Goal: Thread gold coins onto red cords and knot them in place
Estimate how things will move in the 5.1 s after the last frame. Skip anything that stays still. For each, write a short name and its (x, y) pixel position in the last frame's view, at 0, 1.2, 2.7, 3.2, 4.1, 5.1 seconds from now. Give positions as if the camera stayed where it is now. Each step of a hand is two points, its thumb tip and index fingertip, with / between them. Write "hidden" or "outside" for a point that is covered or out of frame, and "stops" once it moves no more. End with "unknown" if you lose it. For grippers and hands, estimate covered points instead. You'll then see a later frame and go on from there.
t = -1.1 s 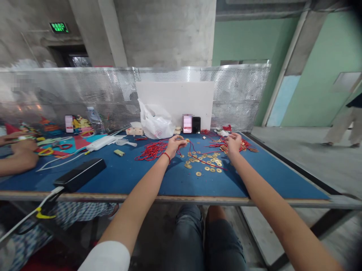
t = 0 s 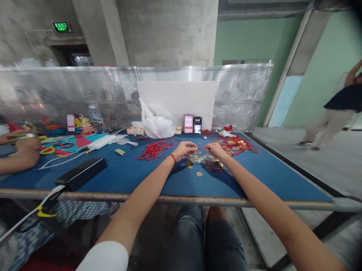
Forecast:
red cord strung with gold coins: (198, 148) (198, 154) (199, 152) (199, 152) (193, 145) (189, 142)
left hand: (199, 149)/(197, 148) (197, 155)/(197, 153) (200, 156)/(200, 153) (201, 155)/(200, 152) (194, 146)/(191, 143) (190, 143)/(187, 142)
right hand: (205, 145)/(208, 151) (203, 160)/(202, 158) (200, 151)/(201, 149) (199, 153)/(201, 152) (220, 133)/(220, 130) unknown

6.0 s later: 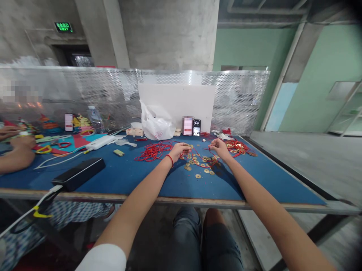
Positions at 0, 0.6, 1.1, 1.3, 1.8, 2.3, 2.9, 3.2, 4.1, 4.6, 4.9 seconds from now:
red cord strung with gold coins: (192, 148) (197, 153) (198, 153) (198, 154) (198, 153) (198, 153) (197, 153) (197, 154) (196, 152) (186, 146) (187, 147)
left hand: (192, 148)/(189, 146) (197, 152)/(195, 150) (199, 153)/(197, 152) (198, 153)/(197, 152) (199, 153)/(198, 152) (199, 153)/(197, 152) (199, 153)/(197, 153) (199, 154)/(198, 154) (197, 151)/(195, 151) (187, 145)/(185, 145) (188, 146)/(186, 146)
right hand: (209, 147)/(211, 144) (201, 154)/(201, 150) (200, 153)/(200, 151) (200, 154)/(200, 151) (200, 153)/(200, 149) (199, 153)/(199, 150) (198, 154)/(198, 153) (199, 155)/(198, 154) (199, 149)/(200, 151) (234, 145)/(238, 144) (232, 143)/(237, 143)

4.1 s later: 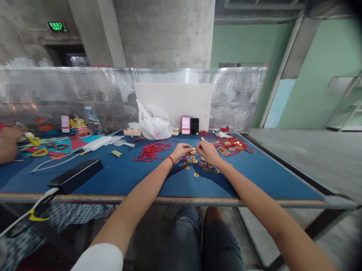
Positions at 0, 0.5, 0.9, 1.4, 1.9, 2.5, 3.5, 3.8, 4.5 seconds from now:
red cord strung with gold coins: (194, 151) (184, 145) (185, 146) (187, 146) (189, 146) (182, 143) (190, 147) (195, 150) (195, 149)
left hand: (195, 150)/(193, 150) (185, 144)/(183, 144) (186, 145)/(184, 145) (189, 145)/(187, 145) (190, 145)/(188, 145) (181, 141)/(179, 141) (190, 146)/(188, 146) (194, 148)/(193, 148) (194, 147)/(192, 147)
right hand: (197, 147)/(198, 149) (233, 142)/(237, 142) (231, 141)/(235, 141) (191, 159)/(189, 157) (194, 159)/(190, 156) (218, 136)/(219, 130) (204, 140)/(203, 147) (196, 152)/(198, 160) (198, 154)/(202, 159)

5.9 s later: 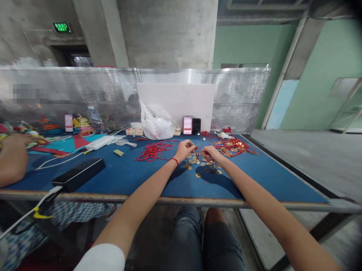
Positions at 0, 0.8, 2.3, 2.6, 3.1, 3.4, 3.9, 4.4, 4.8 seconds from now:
right hand: (202, 151)/(206, 156) (201, 154)/(203, 159) (197, 150)/(198, 156) (201, 145)/(199, 147) (199, 149)/(200, 155) (199, 150)/(202, 157) (199, 149)/(200, 156) (197, 149)/(200, 149) (199, 148)/(202, 148)

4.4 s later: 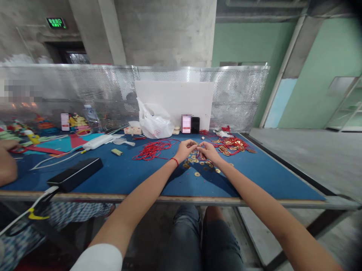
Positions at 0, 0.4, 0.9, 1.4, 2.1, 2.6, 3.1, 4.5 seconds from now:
red cord strung with gold coins: (197, 148) (198, 148) (197, 148) (197, 147) (196, 148) (191, 144) (194, 149) (193, 150)
left hand: (198, 146)/(197, 146) (199, 147)/(197, 147) (199, 147)/(197, 147) (196, 147)/(196, 147) (198, 148)/(196, 148) (193, 143)/(190, 144) (195, 148)/(194, 148) (196, 150)/(193, 149)
right hand: (196, 147)/(198, 148) (197, 147)/(200, 147) (197, 145)/(202, 149) (198, 148)/(199, 149) (197, 147)/(198, 148) (234, 136)/(235, 138) (214, 137)/(217, 135) (207, 152)/(209, 154)

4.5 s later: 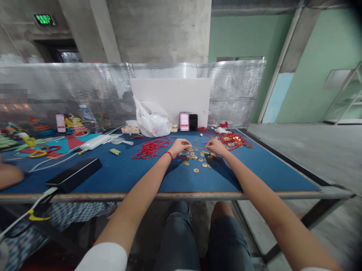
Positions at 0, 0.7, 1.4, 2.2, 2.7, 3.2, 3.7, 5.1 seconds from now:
red cord strung with gold coins: (191, 147) (195, 149) (196, 149) (189, 141) (186, 140) (193, 143) stops
left hand: (194, 147)/(191, 146) (196, 149)/(194, 148) (199, 150)/(197, 150) (191, 141)/(188, 141) (186, 139)/(185, 139) (193, 143)/(192, 143) stops
right hand: (206, 148)/(208, 150) (201, 149)/(201, 147) (198, 149)/(199, 149) (229, 128)/(230, 124) (238, 129)/(236, 128) (203, 139)/(202, 139) (199, 143)/(198, 144) (197, 145)/(197, 147)

